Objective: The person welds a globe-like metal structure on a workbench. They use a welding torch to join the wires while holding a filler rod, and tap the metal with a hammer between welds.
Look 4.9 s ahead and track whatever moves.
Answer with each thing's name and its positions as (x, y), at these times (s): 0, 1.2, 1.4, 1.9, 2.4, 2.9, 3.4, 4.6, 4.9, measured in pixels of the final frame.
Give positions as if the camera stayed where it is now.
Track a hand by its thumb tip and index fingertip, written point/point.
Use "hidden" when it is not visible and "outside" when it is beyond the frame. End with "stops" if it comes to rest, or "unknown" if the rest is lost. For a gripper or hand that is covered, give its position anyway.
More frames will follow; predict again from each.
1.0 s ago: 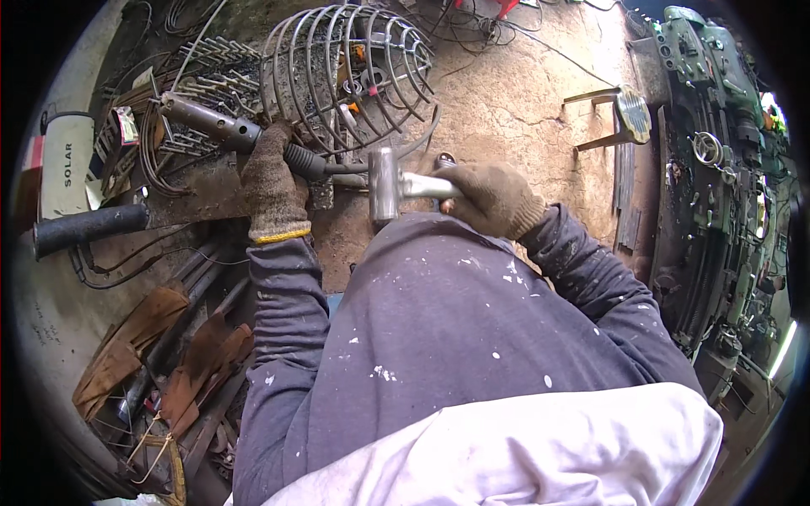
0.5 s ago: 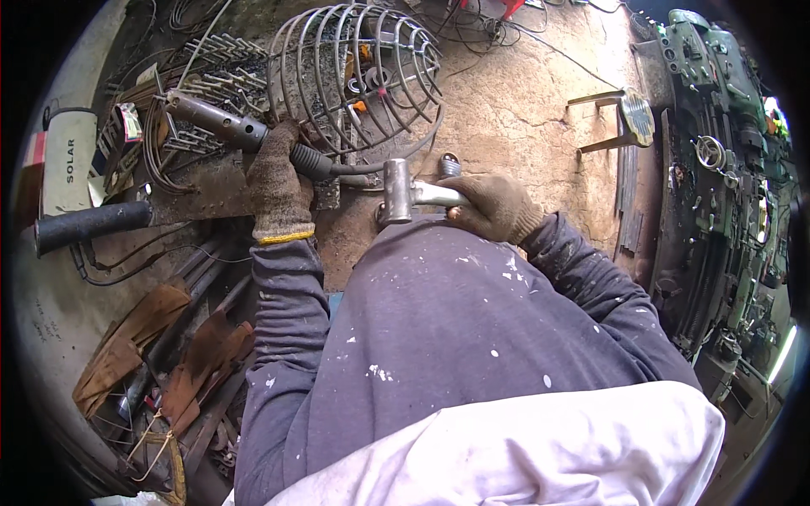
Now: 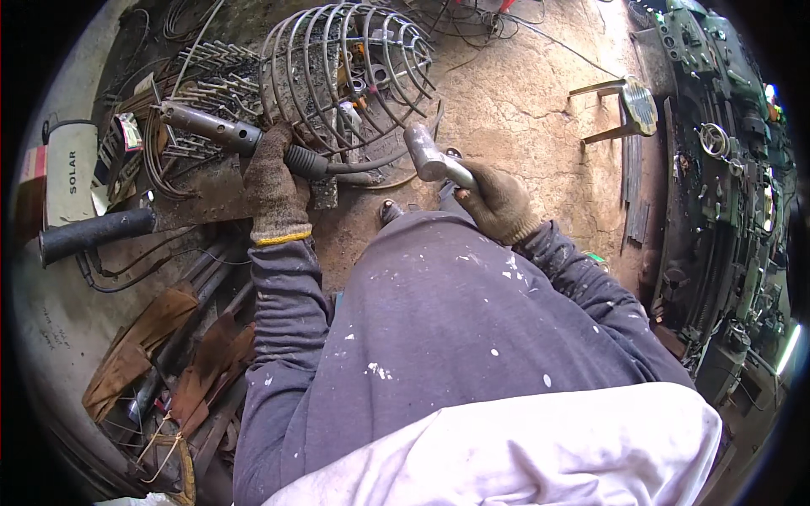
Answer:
welding electrode holder with cable: (240, 137) (232, 168) (232, 185) (240, 238) (286, 312) (293, 284) outside (536, 67) (529, 66)
metal hammer: (439, 162) outside outside outside outside outside outside hidden hidden
globe-shaped wire cage: (347, 80) (347, 80) (347, 80) (337, 76) (331, 75) (341, 61) (341, 61) hidden hidden
left hand: (280, 125)/(268, 126) (273, 156)/(255, 155) (269, 165)/(243, 170) (270, 197)/(250, 200) (319, 282)/(295, 278) (339, 260)/(309, 250) (572, 30)/(554, 19) (412, 134)/(411, 143) (397, 112)/(388, 114)
right hand: (457, 196)/(455, 164) outside outside (393, 33)/(380, 40) (390, 25)/(384, 34) (457, 16)/(442, 31) (567, 56)/(521, 41) (524, 82)/(528, 82) (521, 78)/(528, 80)

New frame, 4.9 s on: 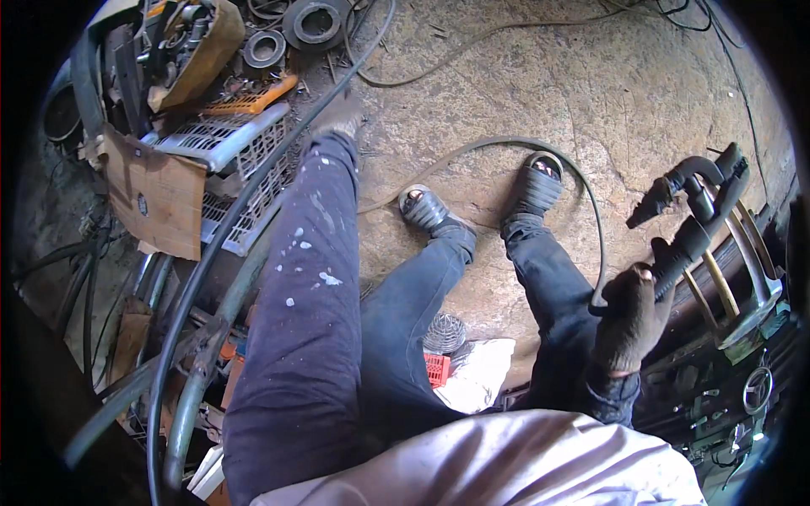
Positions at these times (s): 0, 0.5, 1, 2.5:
welding electrode holder with cable: (690, 235) (691, 226) (676, 220) (671, 212)
left hand: (355, 95)/(344, 89) (364, 52)/(349, 47) (373, 97)/(358, 92) (406, 112)/(405, 110)
right hand: (642, 265)/(657, 243) (641, 261)/(660, 244) (628, 257)/(648, 238) (633, 255)/(642, 235)

